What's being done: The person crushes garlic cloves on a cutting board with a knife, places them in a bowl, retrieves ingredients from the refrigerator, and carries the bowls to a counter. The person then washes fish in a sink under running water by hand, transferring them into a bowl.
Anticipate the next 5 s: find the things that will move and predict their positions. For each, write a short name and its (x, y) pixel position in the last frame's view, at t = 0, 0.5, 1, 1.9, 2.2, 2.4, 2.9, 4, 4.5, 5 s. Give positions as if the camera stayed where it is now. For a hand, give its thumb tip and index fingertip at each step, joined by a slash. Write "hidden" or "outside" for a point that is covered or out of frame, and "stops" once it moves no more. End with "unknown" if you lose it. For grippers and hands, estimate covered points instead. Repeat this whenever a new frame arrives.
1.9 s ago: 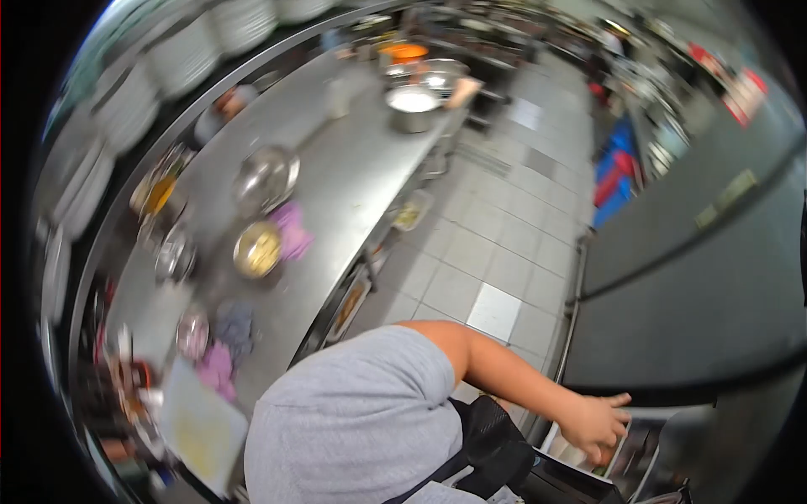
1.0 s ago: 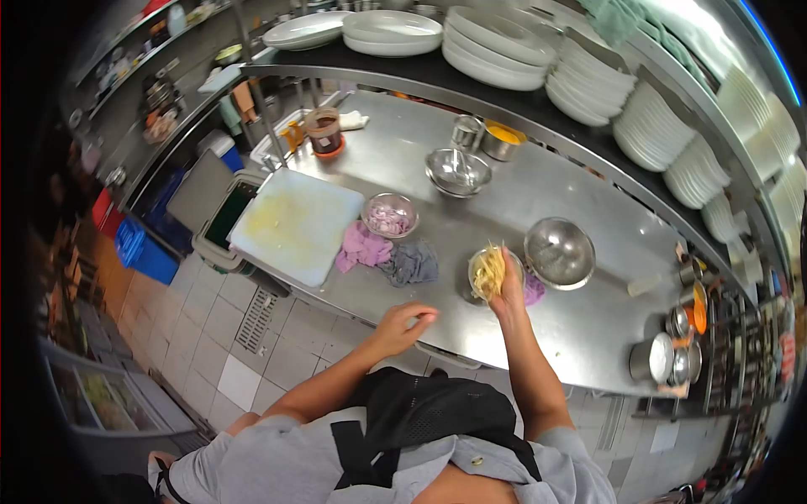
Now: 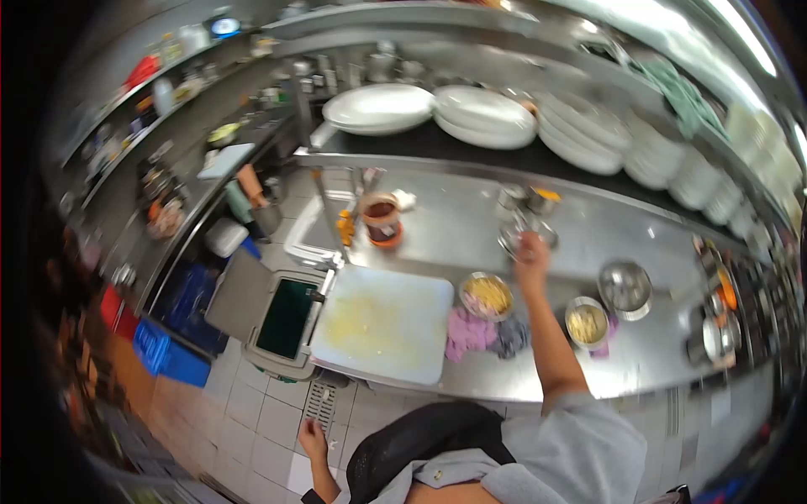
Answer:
handful of shredded yellow ginger: (490, 295) (490, 295) (489, 292) (703, 373) (728, 400) (738, 406) (755, 419) (779, 365) (772, 324) (772, 324)
small steel bowl of sliced shallots: (485, 297) (485, 297) (487, 296) (709, 372) (734, 396) (745, 400) (761, 411) (783, 363) (778, 327) (778, 327)
small steel bowl of crushed garlic: (585, 323) (585, 323) (599, 358) (662, 495) (700, 477) (691, 491) hidden hidden (780, 360) (779, 335)
left hand: (317, 420)/(316, 417) (434, 348)/(435, 345) (485, 302)/(489, 314) (705, 377)/(702, 380) (732, 394)/(728, 399) (744, 395)/(739, 399) (760, 404)/(755, 407) (781, 364)/(780, 368) (779, 340)/(775, 345) (757, 415)/(755, 418)
right hand: (519, 246)/(515, 241) (571, 323)/(564, 336) (615, 372)/(608, 386) outside (691, 490)/(685, 491) (683, 501)/(676, 503) (698, 493)/(693, 493) unknown

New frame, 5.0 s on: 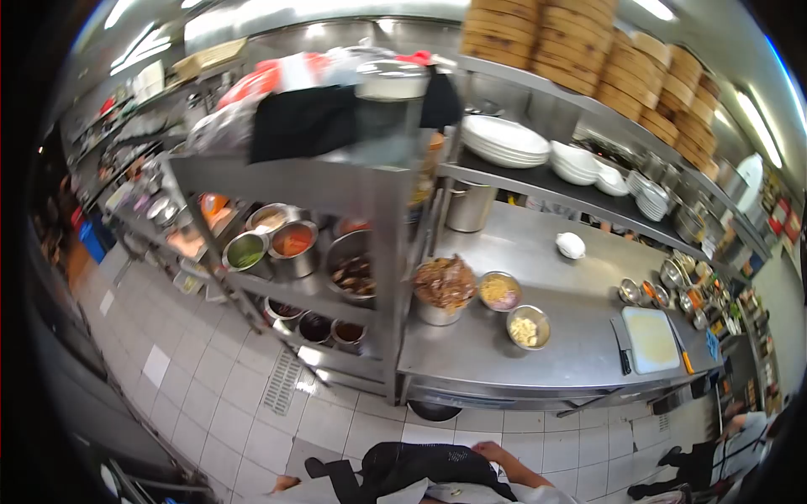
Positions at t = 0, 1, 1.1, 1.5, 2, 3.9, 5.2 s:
left hand: (307, 469)/(303, 469) (156, 327)/(153, 312) (146, 323)/(144, 313) (151, 410)/(154, 420) (110, 317)/(112, 322) (64, 202)/(65, 204) (93, 150)/(94, 150)
right hand: (472, 448)/(469, 448) (159, 296)/(145, 307) (144, 286)/(134, 302) (154, 279)/(154, 286) (177, 289)/(183, 293) (102, 225)/(102, 227) (107, 167)/(107, 168)

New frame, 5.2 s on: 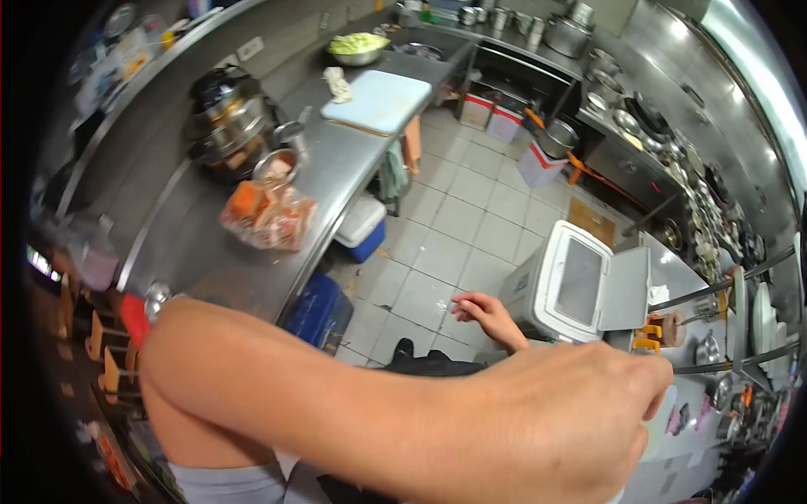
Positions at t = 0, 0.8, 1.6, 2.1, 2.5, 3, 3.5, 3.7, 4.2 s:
left hand: (603, 430)/(620, 416) (451, 75)/(454, 76) (437, 53)/(435, 52) (426, 34)/(424, 34) (426, 30)/(424, 32) (401, 27)/(400, 28) (398, 23)/(399, 26) (404, 21)/(402, 22) (408, 16)/(411, 20)
right hand: (467, 295)/(458, 293) (512, 222)/(510, 229) (480, 31)/(479, 33) (415, 13)/(411, 12) (399, 24)/(396, 24) (417, 10)/(414, 10) outside outside outside

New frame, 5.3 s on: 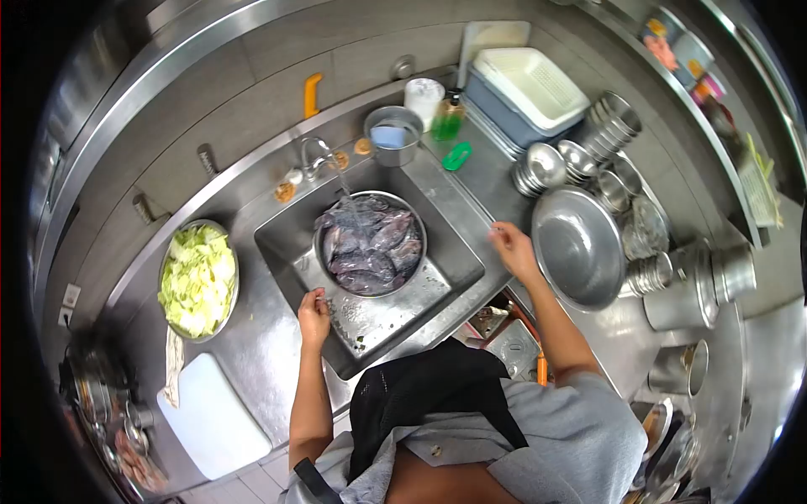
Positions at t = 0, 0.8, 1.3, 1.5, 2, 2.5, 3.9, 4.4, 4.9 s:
whole dark gray fish: hidden (365, 205) (345, 199) (354, 200) (539, 204) (570, 231) hidden hidden hidden
whole dark gray fish: hidden hidden hidden hidden (336, 201) (358, 163) (553, 223) stops
whole dark gray fish: hidden hidden hidden hidden hidden hidden (341, 221) (333, 196) (516, 175)
left hand: (321, 300)/(321, 289) (352, 324)/(351, 317) (337, 237)/(331, 232) (338, 232)/(329, 222) (354, 216)/(347, 208) (355, 193)/(352, 179) (356, 230)/(338, 221) (329, 213)/(329, 206) (371, 203)/(372, 196)
right hand: (491, 232)/(495, 225) (363, 221)/(357, 212) (349, 206)/(351, 194) (358, 201)/(362, 187) (556, 211)/(563, 204) (365, 189)/(364, 162) (400, 223)/(394, 217) (338, 191)/(341, 180) (538, 179)/(542, 162)

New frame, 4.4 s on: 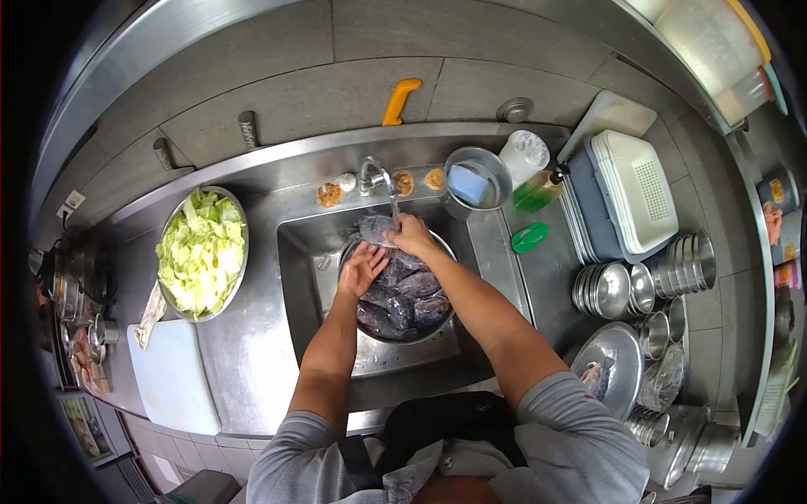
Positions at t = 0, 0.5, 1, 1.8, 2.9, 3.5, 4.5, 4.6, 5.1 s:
large steel basin: (605, 372) (605, 372) (605, 372) (605, 372) (605, 399) (568, 390) (247, 398) stops
whole dark gray fish: (380, 231) (586, 321) hidden hidden hidden hidden hidden hidden hidden
whole dark gray fish: hidden hidden (397, 255) (365, 278) hidden hidden hidden hidden hidden
left hand: (367, 247)/(371, 236) (418, 244)/(422, 236) (410, 262)/(410, 241) (369, 297)/(359, 282) (611, 391)/(641, 351) (531, 370)/(531, 360) (223, 450)/(217, 448) (206, 456)/(197, 457) (401, 296)/(383, 280)
right hand: (388, 229)/(395, 215) (606, 340)/(620, 319) (537, 320)/(542, 304) (416, 285)/(423, 267) (650, 419)/(657, 415) (598, 440)/(605, 428) (350, 252)/(347, 252) (373, 218)/(371, 212) (416, 257)/(413, 250)

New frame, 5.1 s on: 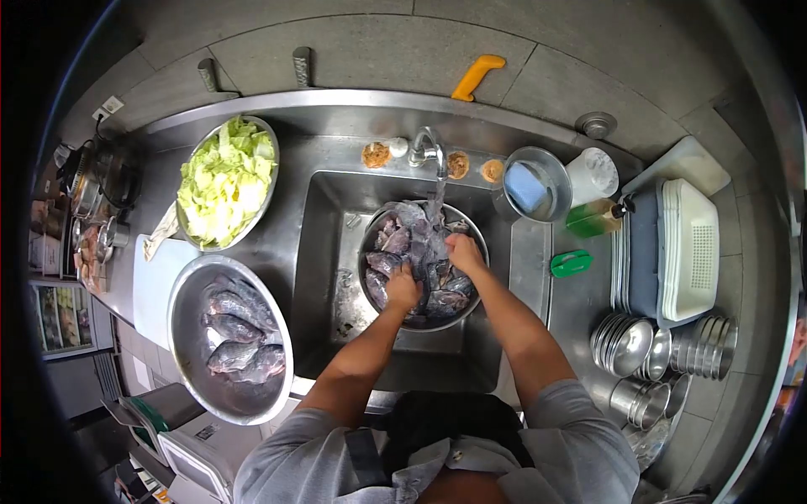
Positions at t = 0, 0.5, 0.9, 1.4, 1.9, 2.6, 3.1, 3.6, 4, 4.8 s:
whole dark gray fish: (415, 267) (435, 276) (421, 252) (434, 221) (207, 302) (229, 355) (229, 355) (229, 355) (229, 355) hidden
whole dark gray fish: hidden (455, 250) (448, 234) (447, 203) (281, 256) (225, 314) (225, 314) (225, 314) (225, 314) hidden
whole dark gray fish: hidden hidden hidden hidden hidden (387, 272) (390, 280) (444, 206) (433, 202) (231, 304)
left hand: (421, 281)/(407, 259) (438, 284)/(434, 273) (419, 268)/(412, 264) (408, 225)/(397, 221) (169, 325)/(162, 319) (375, 288)/(370, 271) (386, 303)/(382, 286) (431, 238)/(433, 221) (406, 246)/(410, 225) (221, 340)/(200, 322)
right hand: (449, 245)/(448, 237) (456, 272)/(471, 246) (449, 246)/(463, 229) (449, 220)/(455, 203) (259, 314)/(265, 260) (376, 255)/(375, 239) (378, 270)/(377, 250) (444, 209)/(449, 185) (424, 216)/(427, 194) (392, 261)/(394, 251)

